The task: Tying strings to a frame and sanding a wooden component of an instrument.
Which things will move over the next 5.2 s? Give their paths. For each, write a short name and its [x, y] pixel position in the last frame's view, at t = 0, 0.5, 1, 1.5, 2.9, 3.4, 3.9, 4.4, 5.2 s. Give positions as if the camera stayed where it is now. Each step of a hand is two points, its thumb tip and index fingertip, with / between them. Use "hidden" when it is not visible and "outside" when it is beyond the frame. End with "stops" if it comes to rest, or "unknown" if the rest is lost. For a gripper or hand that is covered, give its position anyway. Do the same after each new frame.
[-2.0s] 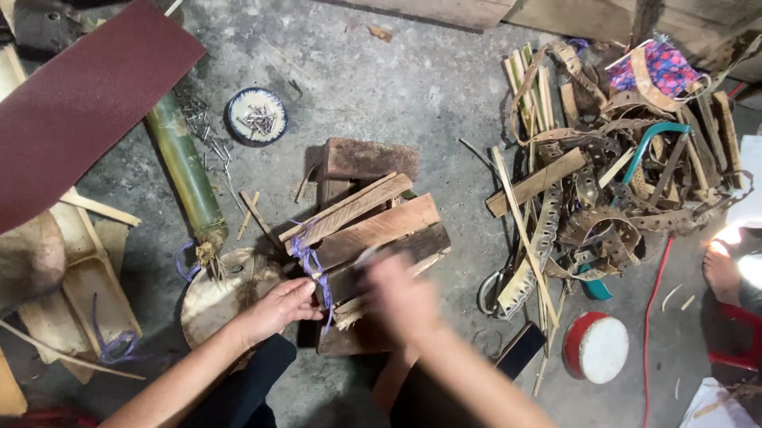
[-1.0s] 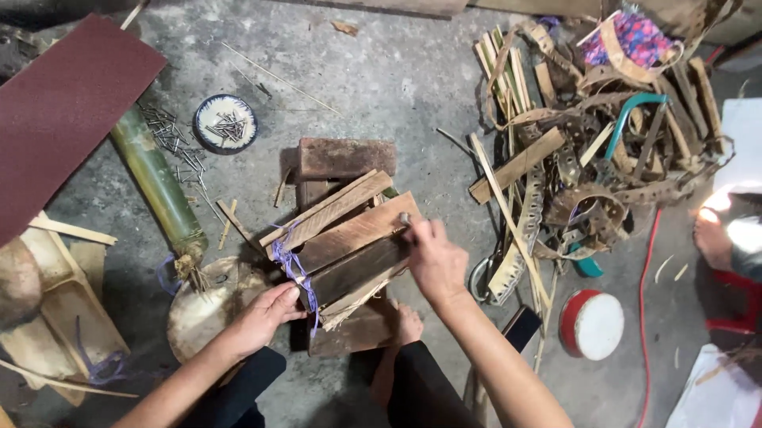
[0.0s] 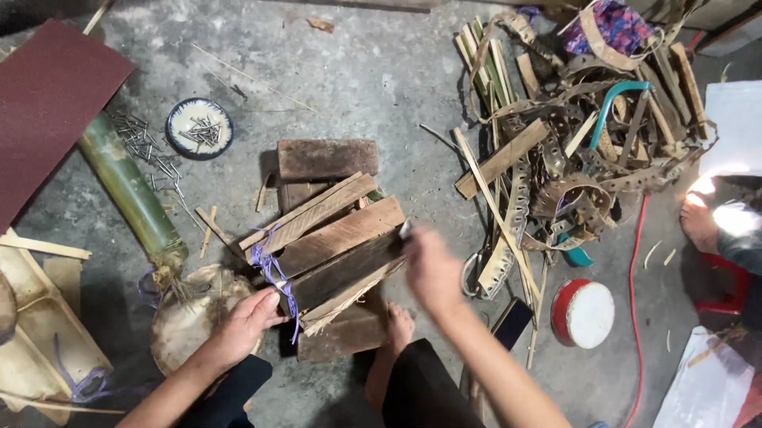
small folded piece of sandpaper: [406, 232] [446, 234] [384, 259] [320, 285] [402, 232] [411, 250] [358, 260] [276, 313] [325, 278]
left hand: [274, 297]/[288, 300] [292, 294]/[298, 296] [286, 284]/[291, 290] [286, 280]/[302, 286] [287, 278]/[306, 281] [291, 279]/[307, 286] [293, 269]/[306, 282] [285, 273]/[311, 283] [280, 259]/[301, 275]
right hand: [415, 245]/[417, 232] [447, 244]/[444, 224] [432, 236]/[415, 226] [346, 292]/[337, 276] [402, 260]/[395, 230] [415, 269]/[411, 246] [372, 279]/[362, 260] [302, 327]/[286, 304] [358, 279]/[338, 270]

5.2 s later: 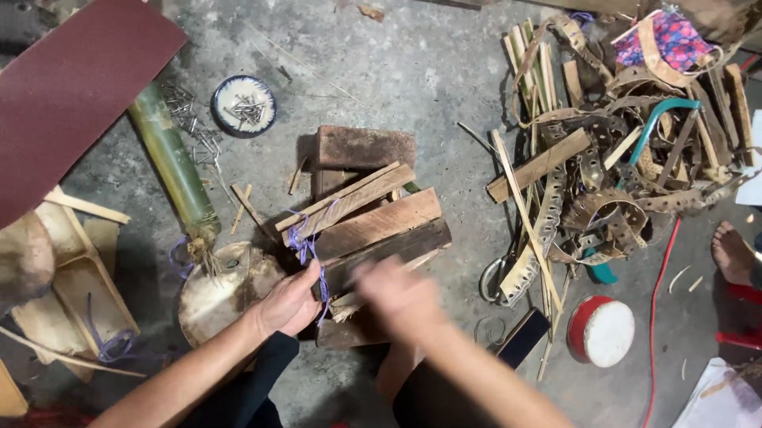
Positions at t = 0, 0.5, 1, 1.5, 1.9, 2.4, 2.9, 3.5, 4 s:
small folded piece of sandpaper: [356, 272] [319, 300] [445, 268] [439, 262] [434, 258] [428, 253] [392, 263] [417, 243] [437, 249]
left hand: [316, 249]/[335, 266] [320, 260]/[346, 270] [319, 260]/[342, 262] [313, 258]/[332, 259] [317, 260]/[336, 258] [328, 273]/[321, 268] [338, 299]/[321, 277] [318, 296]/[325, 287] [324, 295]/[329, 288]
right hand: [389, 276]/[370, 265] [348, 305]/[335, 288] [450, 268]/[440, 262] [329, 308]/[321, 300] [381, 294]/[380, 294] [429, 282]/[423, 270] [411, 275]/[398, 263] [396, 284]/[392, 275] [438, 263]/[441, 257]

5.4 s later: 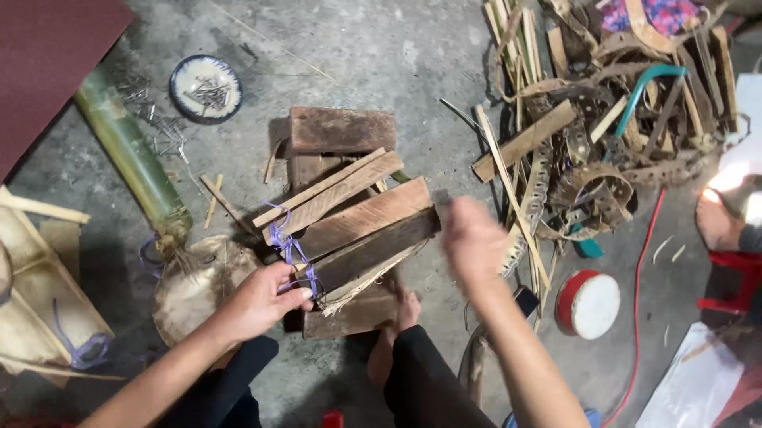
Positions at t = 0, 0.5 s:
left hand: [303, 294]/[305, 287] [285, 249]/[297, 244]
right hand: [438, 222]/[442, 227] [410, 183]/[423, 186]

